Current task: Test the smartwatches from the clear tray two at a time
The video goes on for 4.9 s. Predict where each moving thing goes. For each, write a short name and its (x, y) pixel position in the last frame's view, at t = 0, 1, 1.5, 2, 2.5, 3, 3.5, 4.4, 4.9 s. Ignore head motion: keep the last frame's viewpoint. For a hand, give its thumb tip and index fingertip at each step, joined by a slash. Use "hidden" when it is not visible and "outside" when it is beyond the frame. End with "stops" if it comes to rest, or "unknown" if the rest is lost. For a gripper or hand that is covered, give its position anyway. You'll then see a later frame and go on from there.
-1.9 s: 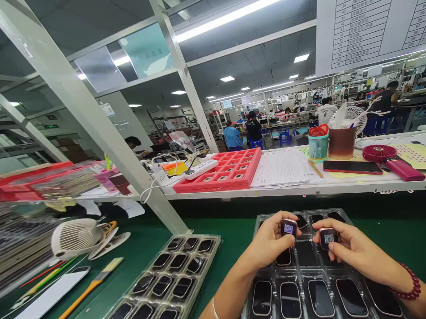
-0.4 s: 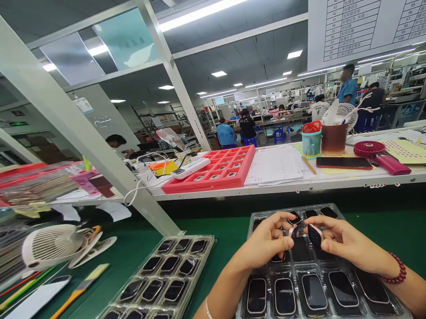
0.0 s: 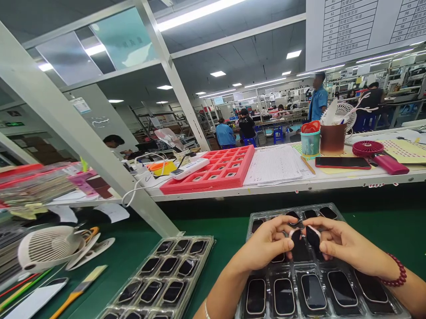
smartwatch with black screen: (295, 237) (301, 249) stops
smartwatch with black screen: (313, 237) (326, 247) (323, 250) stops
smartwatch with black screen: (256, 296) (256, 296) (257, 304) (282, 225) (289, 236) (288, 235) (287, 235) (286, 238) (286, 240)
smartwatch with black screen: hidden hidden (346, 245) (319, 226) (316, 242) (317, 235) (323, 235) stops
left hand: (298, 241)/(298, 223) (302, 246)/(301, 240) (252, 314)/(255, 298) (291, 230)/(291, 213) (291, 240)/(293, 220) (294, 242)/(296, 227) (297, 241)/(295, 228) (295, 239)/(294, 231) (292, 234)/(294, 233)
right hand: (317, 241)/(302, 222) (326, 237)/(325, 238) (346, 243)/(350, 242) (321, 229)/(309, 216) (319, 244)/(303, 228) (317, 244)/(302, 225) (320, 246)/(308, 232) (316, 239)/(307, 236) (316, 234)/(308, 236)

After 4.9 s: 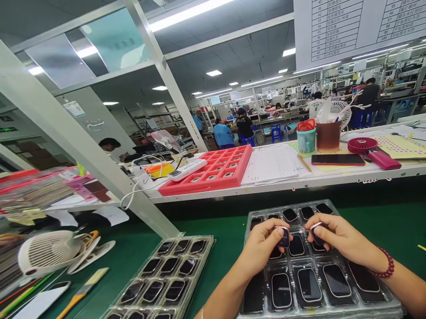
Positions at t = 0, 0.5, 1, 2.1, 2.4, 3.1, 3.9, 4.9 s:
left hand: (288, 230)/(290, 229) (282, 237)/(288, 223) (285, 228)/(289, 226) (287, 231)/(289, 227) (288, 232)/(289, 228) (290, 240)/(289, 225) (288, 230)/(290, 230) (288, 237)/(287, 226)
right hand: (311, 230)/(304, 232) (313, 236)/(304, 230) (313, 234)/(300, 231) (311, 231)/(301, 231) (310, 233)/(300, 232) (313, 238)/(298, 223) (311, 231)/(300, 232) (314, 239)/(299, 225)

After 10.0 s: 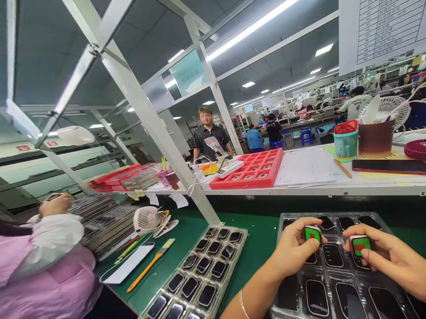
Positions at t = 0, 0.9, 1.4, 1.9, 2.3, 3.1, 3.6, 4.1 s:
smartwatch with black screen: (312, 236) (313, 233) (313, 241) (312, 233) (303, 215) (318, 234) stops
smartwatch with black screen: (361, 245) (362, 248) (358, 247) (354, 246) (362, 222) (363, 237) (363, 242) (363, 243)
left hand: (327, 244)/(323, 223) (324, 248)/(322, 222) (330, 252)/(326, 231) (320, 249)/(321, 223) (305, 223)/(307, 207) (326, 244)/(325, 225) (326, 243)/(325, 227) (326, 248)/(327, 228)
right hand: (355, 245)/(344, 232) (359, 256)/(345, 242) unknown

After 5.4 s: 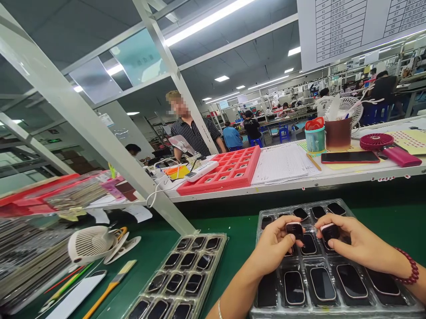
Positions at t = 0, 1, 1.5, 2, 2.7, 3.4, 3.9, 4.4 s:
smartwatch with black screen: (294, 230) (292, 237) (290, 241) (289, 232) (290, 230) (290, 245) (289, 261) (290, 233)
smartwatch with black screen: (330, 232) (346, 256) (361, 280) (366, 287) (330, 229) (336, 234) (341, 240) (328, 237)

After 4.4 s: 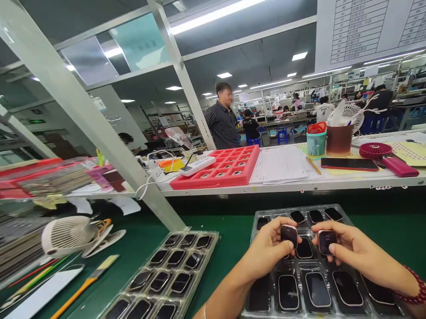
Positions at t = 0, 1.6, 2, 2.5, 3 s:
smartwatch with black screen: (289, 236) (304, 258) (303, 257) (305, 256) (292, 232)
smartwatch with black screen: (327, 242) (325, 249) (323, 248) (322, 250) (321, 232)
left hand: (300, 248)/(297, 228) (304, 281)/(307, 238) (306, 279)/(308, 239) (306, 277)/(308, 240) (298, 246)/(296, 221)
right hand: (324, 246)/(311, 232) (333, 257)/(309, 238) (331, 259)/(308, 238) (331, 263)/(307, 237) (323, 235)/(309, 221)

